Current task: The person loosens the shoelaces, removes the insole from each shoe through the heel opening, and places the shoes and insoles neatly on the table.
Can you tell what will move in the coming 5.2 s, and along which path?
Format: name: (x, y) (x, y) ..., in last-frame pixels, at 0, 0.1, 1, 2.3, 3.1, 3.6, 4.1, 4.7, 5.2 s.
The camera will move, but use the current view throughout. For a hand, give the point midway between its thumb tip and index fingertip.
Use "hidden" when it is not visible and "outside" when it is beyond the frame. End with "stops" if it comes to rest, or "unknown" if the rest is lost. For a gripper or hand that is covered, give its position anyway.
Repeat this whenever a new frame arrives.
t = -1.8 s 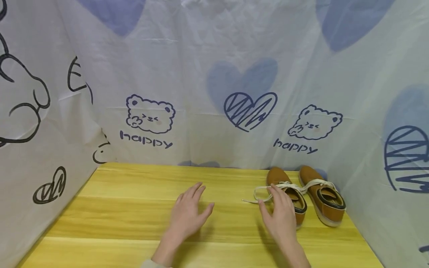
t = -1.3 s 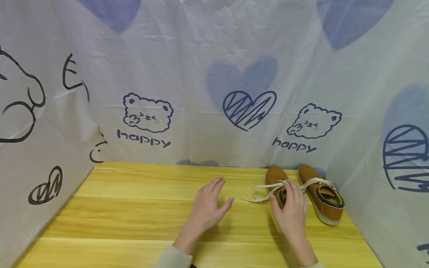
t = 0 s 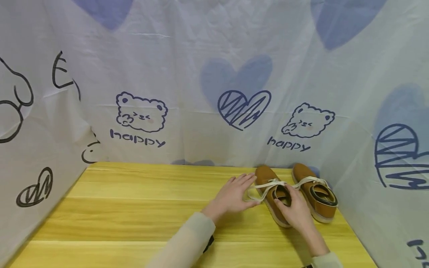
brown leather shoe with white laces: (273, 193) (273, 193) (259, 205) (223, 215) (203, 226) stops
left hand: (255, 185) (256, 184) (246, 186) (212, 202) (191, 214) stops
right hand: (277, 188) (275, 188) (264, 196) (232, 207) (211, 216) (215, 198) (204, 202) (207, 202) (214, 203)

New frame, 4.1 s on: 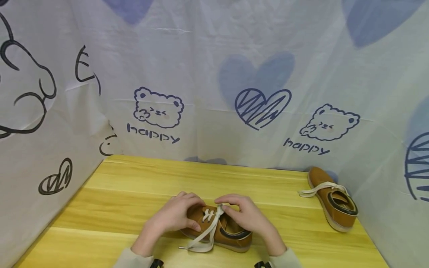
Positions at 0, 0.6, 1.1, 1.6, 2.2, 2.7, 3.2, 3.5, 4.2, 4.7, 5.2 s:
right hand: (217, 201) (220, 202) (227, 203) (233, 201) (236, 192) (228, 201) (226, 204) (226, 203) (226, 199) stops

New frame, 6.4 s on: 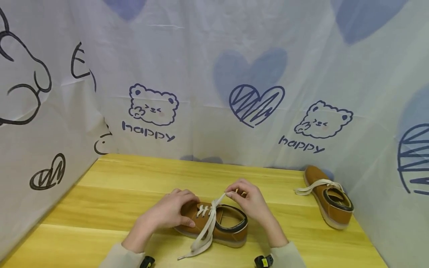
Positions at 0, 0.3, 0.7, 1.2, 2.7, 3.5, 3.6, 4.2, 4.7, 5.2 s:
right hand: (224, 189) (227, 188) (230, 186) (233, 184) (240, 181) (244, 180) (245, 179) (248, 178) (250, 177) (254, 176)

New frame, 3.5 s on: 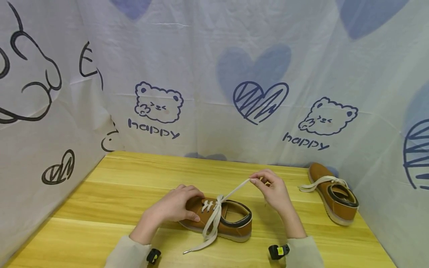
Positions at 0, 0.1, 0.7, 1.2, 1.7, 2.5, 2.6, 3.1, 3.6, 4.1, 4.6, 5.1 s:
right hand: (248, 176) (249, 176) (252, 174) (254, 173) (258, 172) (262, 171) (263, 170) (267, 169) (271, 168) (273, 168) (281, 166) (287, 166)

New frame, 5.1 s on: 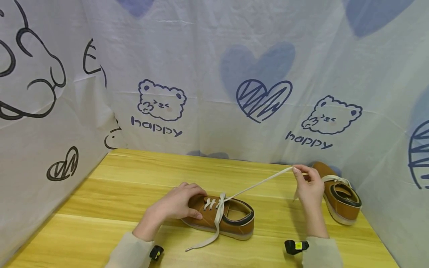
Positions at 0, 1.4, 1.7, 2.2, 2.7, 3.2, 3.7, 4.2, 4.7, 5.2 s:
right hand: (290, 165) (302, 165) (305, 166) (308, 167) (315, 168) (320, 170) (325, 171) (330, 171) (332, 172) (337, 174)

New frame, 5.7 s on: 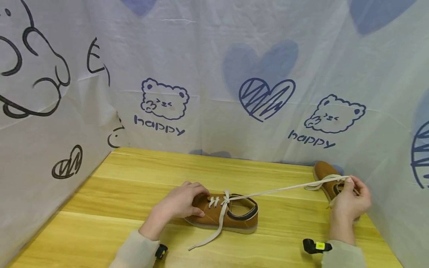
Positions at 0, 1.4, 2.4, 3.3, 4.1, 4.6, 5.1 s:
right hand: (341, 173) (355, 181) (305, 161) (252, 182) (226, 193) stops

